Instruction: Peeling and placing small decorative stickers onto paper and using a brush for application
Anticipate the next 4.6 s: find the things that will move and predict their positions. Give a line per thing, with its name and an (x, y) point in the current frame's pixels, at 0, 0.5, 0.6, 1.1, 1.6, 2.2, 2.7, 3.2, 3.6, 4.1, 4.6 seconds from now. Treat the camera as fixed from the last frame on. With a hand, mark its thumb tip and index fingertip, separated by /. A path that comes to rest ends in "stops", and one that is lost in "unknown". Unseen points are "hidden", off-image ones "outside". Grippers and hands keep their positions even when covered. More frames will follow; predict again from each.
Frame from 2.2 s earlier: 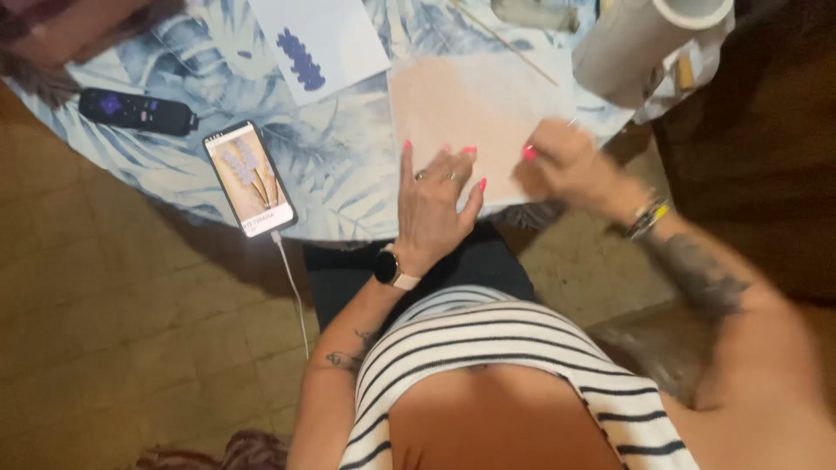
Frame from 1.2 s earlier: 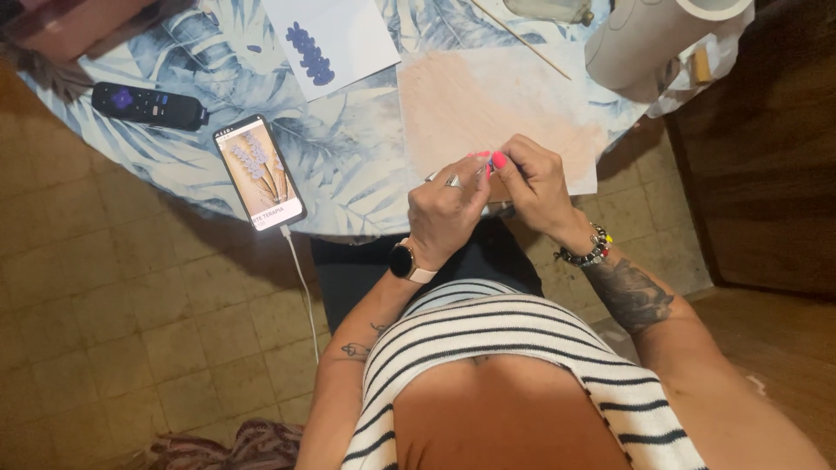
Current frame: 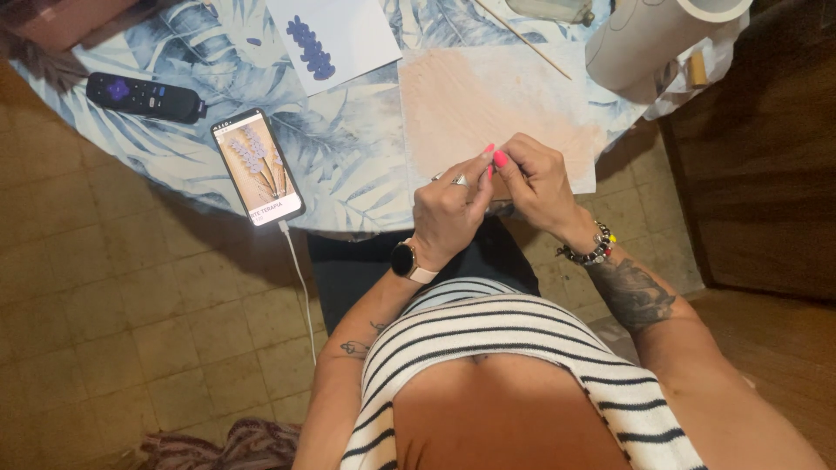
left hand: (486, 171)/(491, 156) (486, 172)/(492, 156) (489, 171)/(493, 156) (488, 172)/(488, 165) (489, 172)/(490, 161) (485, 170)/(488, 155) (483, 173)/(484, 160) (484, 204)/(475, 172) (487, 207)/(475, 169) (488, 209)/(475, 166) (493, 168)/(488, 141)
right hand: (497, 152)/(497, 173) (498, 155)/(501, 175) (498, 153)/(502, 176) (500, 149)/(501, 174) (496, 152)/(499, 168) (495, 150)/(496, 172) (488, 154)/(496, 182) (479, 125)/(486, 127) (485, 145)/(498, 144) (433, 90)/(446, 89) (503, 153)/(507, 161)

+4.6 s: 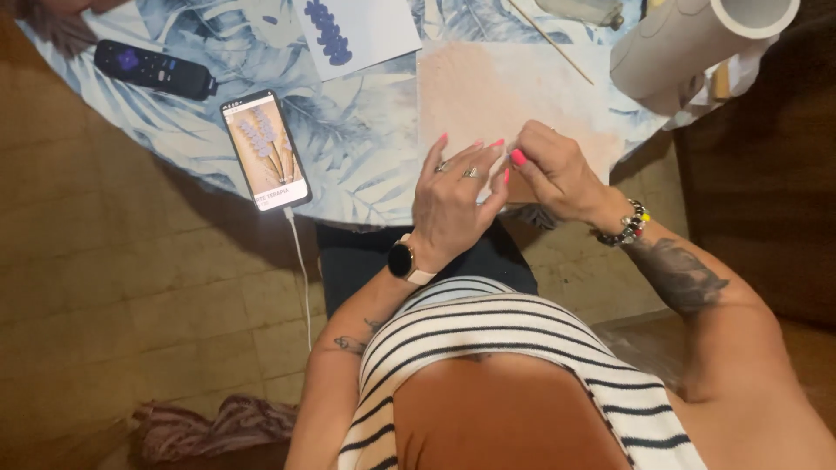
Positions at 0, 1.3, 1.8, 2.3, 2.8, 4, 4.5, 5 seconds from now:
left hand: (504, 175)/(502, 147) (509, 207)/(502, 161) (518, 215)/(500, 157) (519, 219)/(503, 158) (515, 218)/(504, 154) (521, 225)/(506, 154) (515, 228)/(508, 158) (535, 181)/(525, 137)
right hand: (515, 159)/(518, 167) (551, 147)/(561, 148) (488, 53)/(508, 59) (498, 60)/(509, 66) (508, 79)/(521, 77) (496, 68)/(508, 71) (475, 71)/(488, 69) (551, 156)/(547, 164)

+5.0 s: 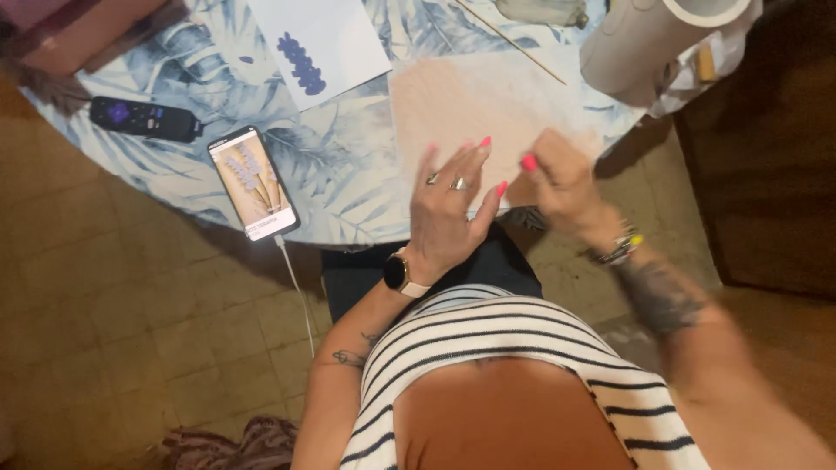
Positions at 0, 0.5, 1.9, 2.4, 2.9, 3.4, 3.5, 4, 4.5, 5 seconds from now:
small purple petal piece: hidden (490, 170) (341, 148) (312, 75) (322, 69) (373, 138) (385, 157) (409, 187) (403, 175) (413, 179)
left hand: (508, 189)/(491, 149) (480, 177)/(484, 157) (346, 153)/(361, 147) (276, 84)/(282, 66) (286, 83)/(280, 61) (364, 154)/(364, 132) (375, 171)/(376, 151) (401, 203)/(405, 187) (400, 196)/(404, 181) (408, 201)/(411, 183)
right hand: (526, 162)/(525, 169) (499, 164)/(489, 179) (346, 143)/(329, 143) (335, 62)/(325, 59) (333, 69)/(327, 62) (380, 141)/(404, 114) (397, 158)/(420, 133) (416, 190)/(429, 169) (404, 172)/(415, 203) (419, 180)/(424, 201)

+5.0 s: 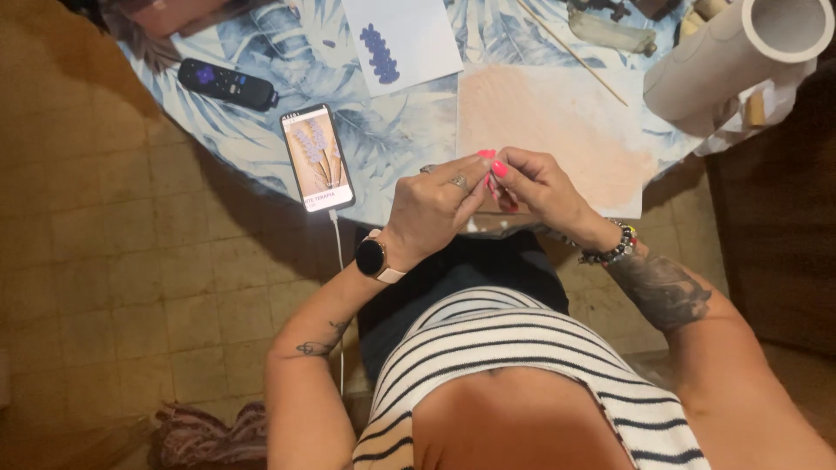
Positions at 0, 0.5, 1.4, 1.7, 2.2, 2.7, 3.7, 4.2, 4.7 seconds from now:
small purple petal piece: (491, 164) hidden hidden hidden hidden hidden (500, 204) hidden hidden
left hand: (487, 183)/(493, 166) (486, 251)/(490, 206) (481, 261)/(494, 210) (482, 262)/(496, 209) (480, 265)/(496, 211) (496, 254)/(496, 203) (495, 211)/(497, 202) (491, 235)/(488, 207) (488, 249)/(484, 207)
right hand: (495, 167)/(494, 189) (481, 160)/(498, 169) (479, 169)/(489, 172) (523, 200)/(533, 202) (499, 192)/(514, 194) (564, 198)/(573, 198) (508, 194)/(505, 215) (509, 201)/(526, 204) (487, 200)/(503, 199)

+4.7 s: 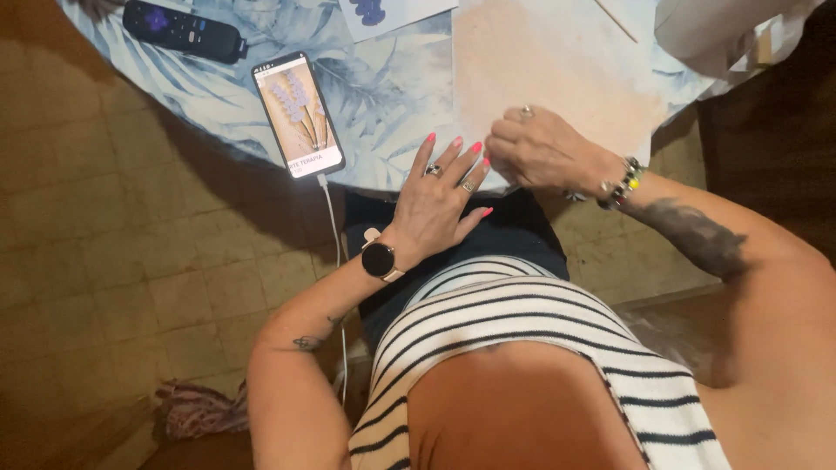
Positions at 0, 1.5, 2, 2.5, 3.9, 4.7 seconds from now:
left hand: (489, 210)/(485, 163) (484, 211)/(493, 160) (497, 176)/(494, 133) (495, 159)/(502, 126) (481, 221)/(491, 162) (490, 172)/(492, 126)
right hand: (488, 156)/(505, 155) (506, 167)/(512, 170) (514, 141)/(515, 152) (509, 134)/(513, 148) (471, 84)/(472, 79) (505, 127)/(505, 148)

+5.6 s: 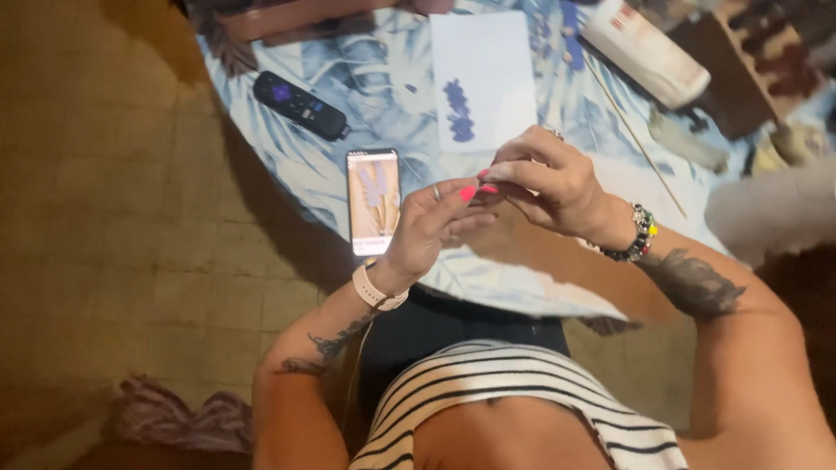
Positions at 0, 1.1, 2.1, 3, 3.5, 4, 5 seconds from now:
small purple petal piece: (481, 184) (444, 120) (440, 117) (439, 81) (438, 79) (437, 80) (431, 79)
left hand: (468, 188)/(484, 182) (435, 123)/(451, 124) (431, 123)/(444, 121) (413, 89)/(415, 78) stops
right hand: (489, 181)/(489, 179) (448, 118)/(451, 104) (446, 121)/(449, 110) (448, 75)/(446, 70) (446, 74)/(450, 67) (446, 76)/(448, 70) (452, 46)/(446, 52)

